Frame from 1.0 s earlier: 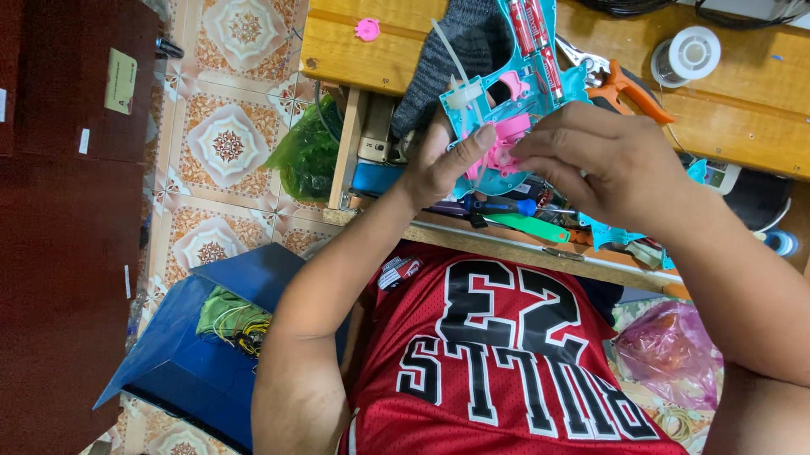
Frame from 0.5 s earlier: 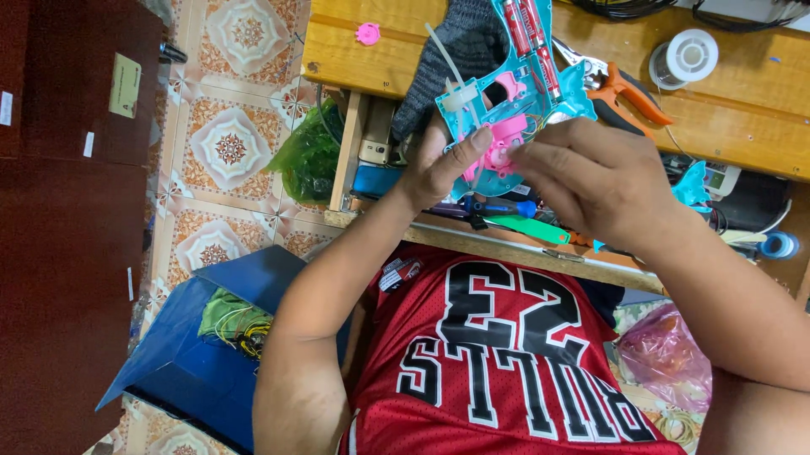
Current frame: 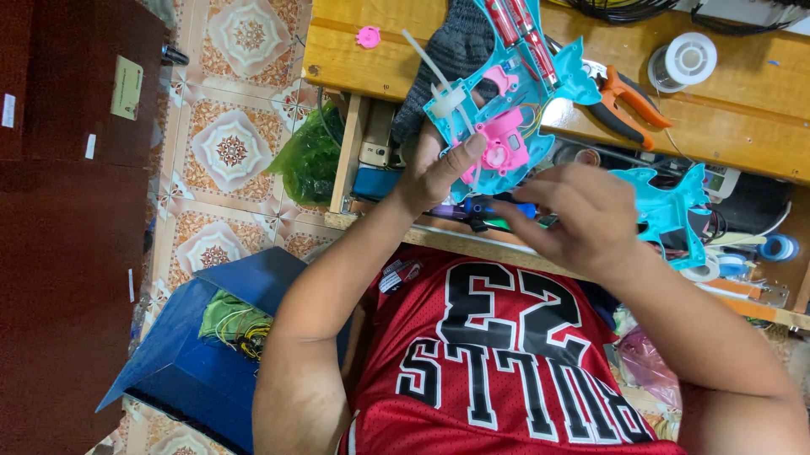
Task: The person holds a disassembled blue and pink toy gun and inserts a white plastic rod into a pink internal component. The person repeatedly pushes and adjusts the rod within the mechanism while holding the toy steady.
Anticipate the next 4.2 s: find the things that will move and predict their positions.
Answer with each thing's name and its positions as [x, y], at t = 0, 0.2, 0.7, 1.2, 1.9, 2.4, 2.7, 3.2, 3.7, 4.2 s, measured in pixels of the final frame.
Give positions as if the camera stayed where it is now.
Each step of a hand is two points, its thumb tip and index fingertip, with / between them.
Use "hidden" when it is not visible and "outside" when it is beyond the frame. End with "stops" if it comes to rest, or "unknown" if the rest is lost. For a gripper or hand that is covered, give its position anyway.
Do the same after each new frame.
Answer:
left hand: [489, 140]/[483, 98] [488, 138]/[475, 90] [496, 136]/[455, 69] [479, 134]/[469, 87] [478, 137]/[466, 78] [480, 140]/[460, 76] [484, 141]/[466, 77] [490, 148]/[468, 81] stops
right hand: [501, 202]/[509, 189] [480, 208]/[489, 188] [481, 190]/[483, 171] [513, 167]/[512, 165] [503, 163]/[511, 158] [492, 160]/[498, 161] [493, 157]/[494, 153] [493, 154]/[503, 159] [504, 154]/[509, 164] [502, 155]/[508, 161]

